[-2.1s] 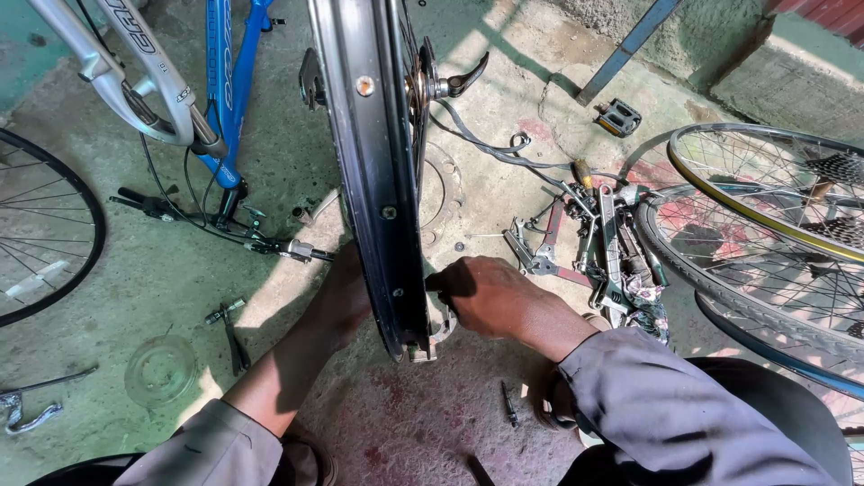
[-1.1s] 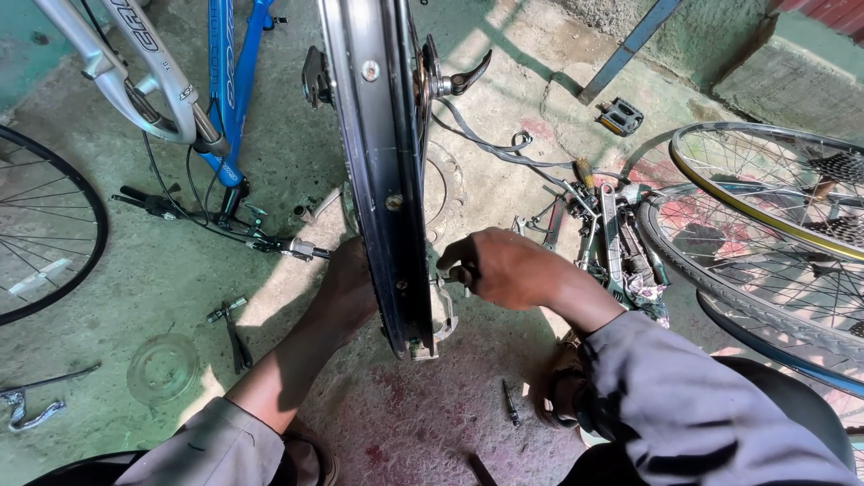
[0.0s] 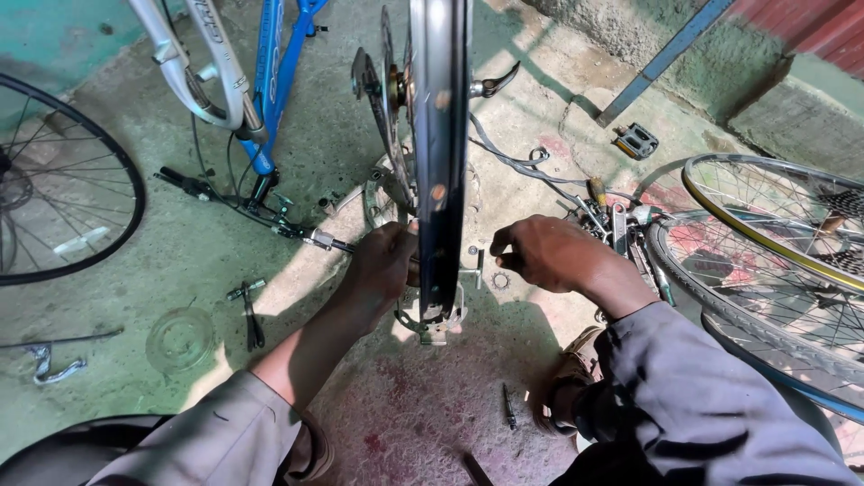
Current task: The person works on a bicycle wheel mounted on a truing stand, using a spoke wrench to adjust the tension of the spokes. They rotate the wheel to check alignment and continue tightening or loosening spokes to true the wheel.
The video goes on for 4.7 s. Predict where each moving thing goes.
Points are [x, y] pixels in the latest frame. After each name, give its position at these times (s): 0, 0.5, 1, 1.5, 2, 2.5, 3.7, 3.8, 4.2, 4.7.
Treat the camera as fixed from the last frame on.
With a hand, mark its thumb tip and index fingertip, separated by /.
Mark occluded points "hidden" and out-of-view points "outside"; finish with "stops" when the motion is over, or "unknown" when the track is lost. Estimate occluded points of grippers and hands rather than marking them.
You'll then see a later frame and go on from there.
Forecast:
black bicycle wheel with copper hub: [435, 128] [441, 121] [442, 115] [454, 100] [463, 90] [451, 93] [441, 90] [439, 91] [447, 87] [449, 89]
small spoke wrench: [505, 259] [508, 274] [494, 309] [494, 320] [479, 326] [473, 301] hidden hidden hidden hidden
left hand: [405, 227]/[421, 246] [231, 148]/[300, 158] [358, 282]/[367, 281] [401, 315]/[388, 294] [420, 309]/[394, 290] [399, 272]/[384, 258] [431, 233]/[436, 248] [429, 230]/[434, 250] [436, 230]/[440, 252] [432, 228]/[423, 235]
right hand: [500, 258]/[497, 258] [510, 280]/[510, 273] [513, 300]/[514, 292] [518, 318]/[508, 301] [496, 318]/[496, 311] [472, 298]/[488, 291] [460, 290]/[492, 303] [455, 293]/[489, 306] [447, 297]/[479, 305] [445, 302]/[474, 306]

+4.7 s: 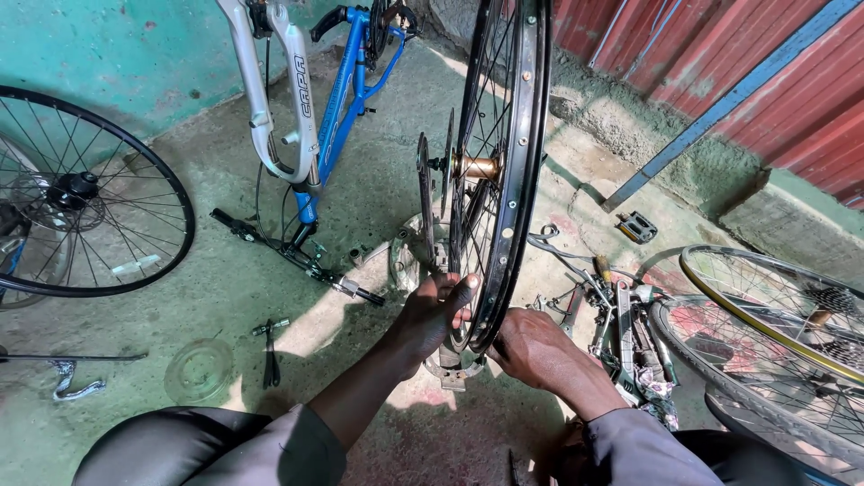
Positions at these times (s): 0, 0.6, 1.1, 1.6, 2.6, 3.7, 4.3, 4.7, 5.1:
left hand: [474, 279]/[458, 286] [471, 277]/[459, 286] [473, 276]/[461, 287] [466, 271]/[461, 287] [431, 255]/[435, 269] [439, 269]/[445, 284] [455, 272]/[455, 297] [456, 276]/[447, 287] [457, 279]/[459, 297]
right hand: [478, 345]/[502, 351] [475, 354]/[494, 349] [479, 357]/[492, 346] [497, 325]/[505, 329] [489, 292]/[481, 292] [493, 286]/[488, 302] [485, 283]/[479, 298] stops

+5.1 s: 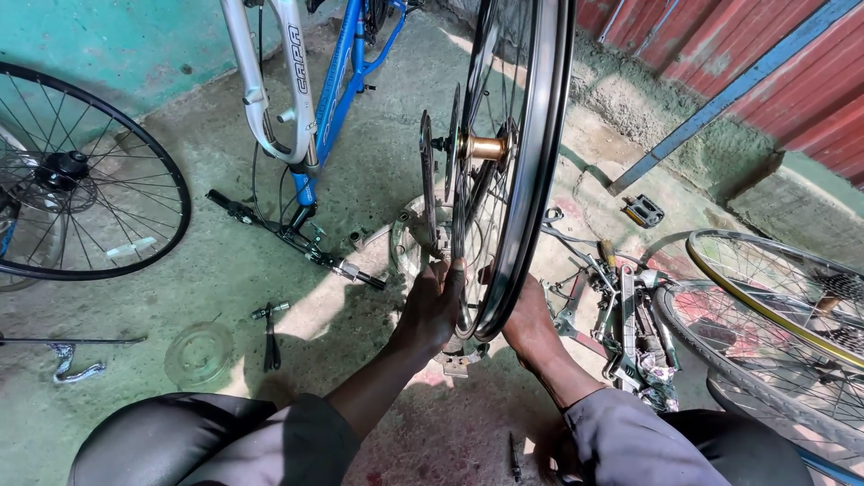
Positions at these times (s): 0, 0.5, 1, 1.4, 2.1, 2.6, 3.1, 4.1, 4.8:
left hand: [460, 262]/[462, 280] [464, 263]/[465, 278] [463, 261]/[467, 288] [459, 266]/[467, 285] [454, 254]/[460, 256] [441, 246]/[453, 252] [450, 251]/[466, 277] [413, 208]/[467, 244] [416, 238]/[435, 256]
right hand: [494, 268]/[482, 278] [500, 267]/[485, 274] [491, 272]/[490, 282] [494, 268]/[492, 279] [504, 255]/[503, 268] [498, 260]/[493, 277] [496, 259]/[485, 279] [543, 243]/[532, 281] [521, 249]/[515, 281]

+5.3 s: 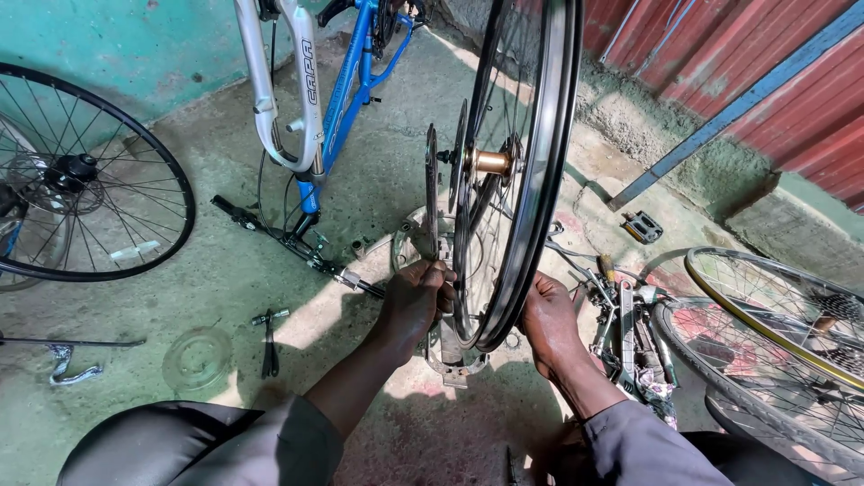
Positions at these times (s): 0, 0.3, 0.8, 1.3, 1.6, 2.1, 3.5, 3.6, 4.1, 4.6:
left hand: [440, 264]/[455, 277] [442, 266]/[456, 279] [468, 271]/[463, 278] [474, 270]/[468, 284] [479, 274]/[470, 276] [480, 271]/[471, 276] [440, 262]/[446, 286] [441, 266]/[448, 286] [437, 270]/[444, 283] [454, 273]/[461, 288]
right hand: [516, 264]/[510, 295] [510, 270]/[505, 294] [503, 275]/[495, 294] [502, 276]/[491, 295] [498, 277]/[484, 295] [501, 274]/[482, 290] [494, 298]/[491, 300] [495, 303]/[491, 300] [486, 352]/[497, 342] [475, 348]/[494, 341]

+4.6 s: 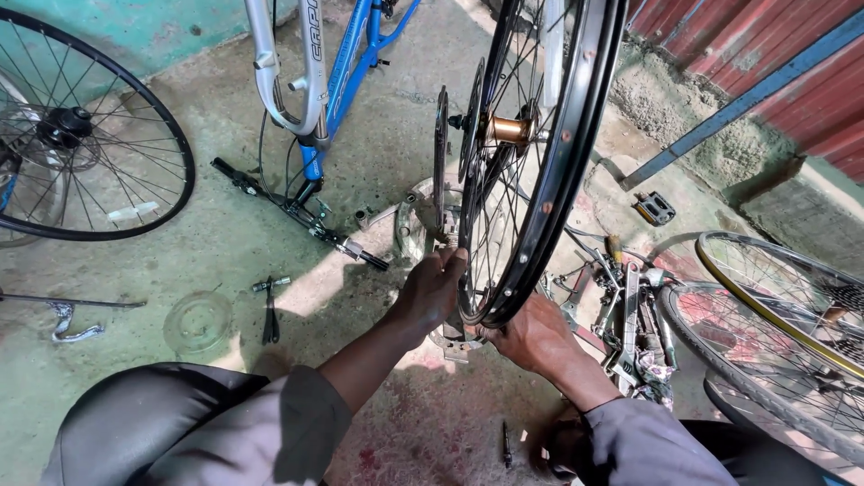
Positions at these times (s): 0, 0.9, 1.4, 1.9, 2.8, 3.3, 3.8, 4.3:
left hand: [459, 251]/[465, 267] [437, 215]/[467, 244] [462, 246]/[464, 261] [471, 274]/[475, 272] [402, 196]/[427, 209] [452, 247]/[459, 255] [465, 258]/[476, 263] [464, 235]/[478, 268]
right hand: [478, 328]/[498, 321] [489, 330]/[497, 323] [487, 335]/[498, 326] [488, 334]/[503, 328] [498, 340]/[513, 331] [499, 337]/[507, 328] [491, 333]/[504, 326] [493, 328]/[479, 291]

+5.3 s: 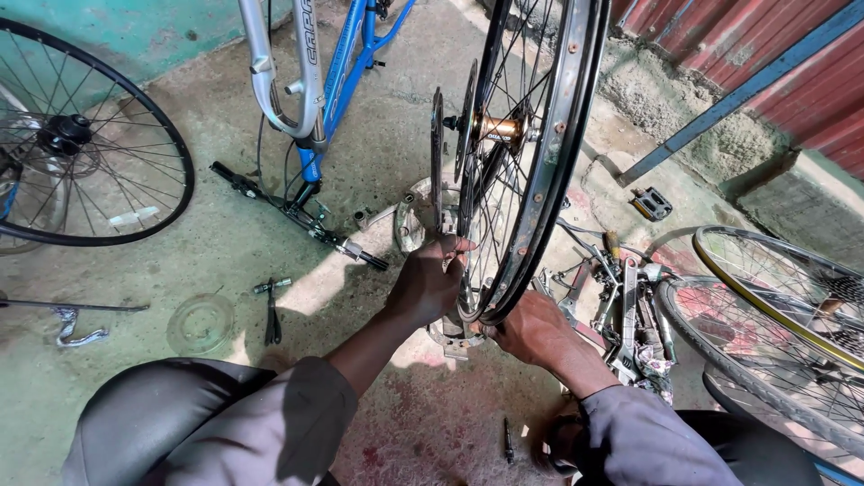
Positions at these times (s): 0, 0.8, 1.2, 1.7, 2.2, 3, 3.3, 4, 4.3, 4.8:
left hand: [458, 264]/[475, 252] [470, 300]/[492, 240] [521, 330]/[501, 221] [534, 326]/[512, 260] [513, 338]/[503, 264] [507, 338]/[502, 267] [507, 339]/[503, 266] [461, 331]/[476, 270] [447, 322]/[468, 271] [437, 306]/[471, 268]
right hand: [495, 330]/[502, 321] [480, 327]/[499, 310] [489, 325]/[507, 323] [489, 325]/[513, 326] [478, 324]/[505, 324] [483, 326]/[506, 325] [482, 324]/[504, 326] [497, 328]/[526, 330] [497, 327]/[524, 327] [494, 327]/[518, 322]

